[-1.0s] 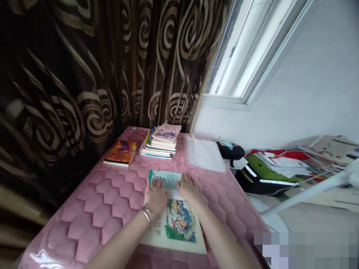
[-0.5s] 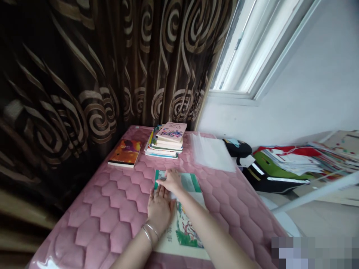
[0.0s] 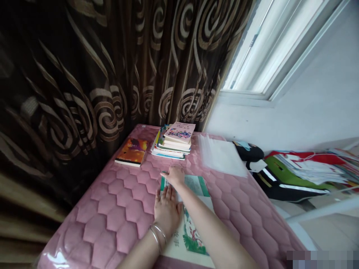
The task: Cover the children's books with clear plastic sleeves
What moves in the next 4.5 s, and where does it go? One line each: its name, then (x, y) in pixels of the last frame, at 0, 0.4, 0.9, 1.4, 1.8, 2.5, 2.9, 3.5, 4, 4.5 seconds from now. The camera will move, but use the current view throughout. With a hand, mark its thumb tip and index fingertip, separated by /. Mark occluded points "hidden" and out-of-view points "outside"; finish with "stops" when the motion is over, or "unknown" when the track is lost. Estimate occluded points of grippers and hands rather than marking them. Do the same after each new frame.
left hand: (180, 201)/(174, 188) (180, 201)/(175, 188) (180, 201)/(175, 188) (203, 208)/(197, 192) (209, 208)/(202, 193) unknown
right hand: (161, 173)/(169, 172) (160, 173)/(167, 175) (183, 192)/(180, 183) (203, 193)/(198, 193) (202, 188)/(206, 187) unknown

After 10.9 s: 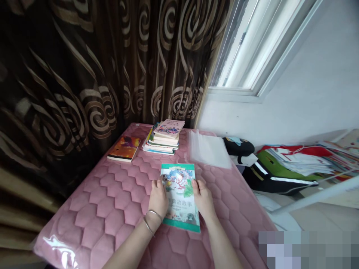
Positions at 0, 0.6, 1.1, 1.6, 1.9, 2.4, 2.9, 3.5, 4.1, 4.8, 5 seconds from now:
green children's book: (180, 196) (175, 195) (175, 196) (174, 197) (172, 196) (173, 196) (173, 196) (171, 196) (173, 196) (178, 170) (170, 169)
clear plastic sleeve: (180, 196) (175, 195) (175, 196) (175, 196) (173, 195) (173, 196) (173, 196) (171, 196) (174, 195) (181, 167) (171, 166)
left hand: (162, 187)/(163, 176) (158, 181)/(160, 181) (161, 186)/(163, 177) (168, 188)/(163, 176) (166, 189)/(163, 176) (167, 189)/(164, 175) (167, 176)/(166, 165) (163, 202)/(163, 186) (164, 202)/(163, 185) (157, 185)/(158, 176) (141, 176)/(144, 172)
right hand: (193, 180)/(191, 186) (189, 180)/(188, 187) (186, 181)/(186, 185) (186, 181)/(185, 185) (172, 190)/(173, 180) (176, 180)/(179, 171) (178, 182)/(180, 173) (170, 200)/(171, 186) (183, 191)/(183, 192) (184, 174)/(185, 172) (184, 180)/(179, 176)

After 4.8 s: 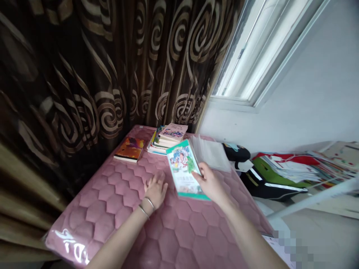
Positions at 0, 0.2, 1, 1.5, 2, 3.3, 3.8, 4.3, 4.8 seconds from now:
green children's book: (187, 170) (179, 169) (176, 195) (177, 195) (177, 194) (176, 195) (179, 194) stops
clear plastic sleeve: (189, 168) (179, 167) (176, 191) (177, 191) (175, 169) (175, 168) stops
left hand: (164, 184)/(164, 176) (148, 175)/(150, 172) (155, 178)/(158, 174) (157, 179)/(161, 176) (153, 176)/(155, 173) (159, 182)/(160, 175) (163, 214)/(168, 192) (159, 213)/(167, 193) (159, 207)/(167, 194)
right hand: (192, 174)/(192, 172) (192, 180)/(186, 176) (185, 213)/(177, 209) (189, 214)/(179, 208) (194, 165)/(189, 168) (186, 221)/(183, 196) (192, 218)/(185, 199) (192, 216)/(186, 202) (194, 214)/(186, 205)

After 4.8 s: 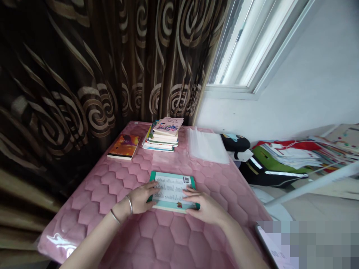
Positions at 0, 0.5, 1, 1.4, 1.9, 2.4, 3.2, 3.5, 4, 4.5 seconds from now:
green children's book: (174, 192) (173, 192) (174, 185) (174, 185) (173, 190) (173, 190) (173, 189) stops
left hand: (153, 205)/(162, 191) (154, 188)/(158, 180) (156, 168)/(155, 171) (158, 154)/(154, 156) (156, 159)/(156, 159) (155, 162)/(155, 162) (159, 171)/(156, 163) (158, 170)/(155, 163) stops
right hand: (189, 210)/(181, 201) (191, 189)/(186, 190) (162, 178)/(159, 168) (163, 180)/(161, 169) (161, 185)/(160, 174) (160, 185)/(161, 174) (168, 180)/(162, 174) (185, 170)/(189, 162) (187, 169)/(193, 162) (188, 169)/(195, 160)

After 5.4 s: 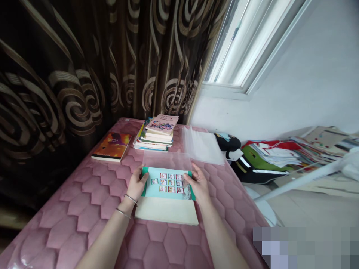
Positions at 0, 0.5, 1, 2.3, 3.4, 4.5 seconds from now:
right hand: (185, 173)/(191, 163) (184, 177)/(184, 176) (185, 178)/(184, 177) (184, 176)/(183, 176) stops

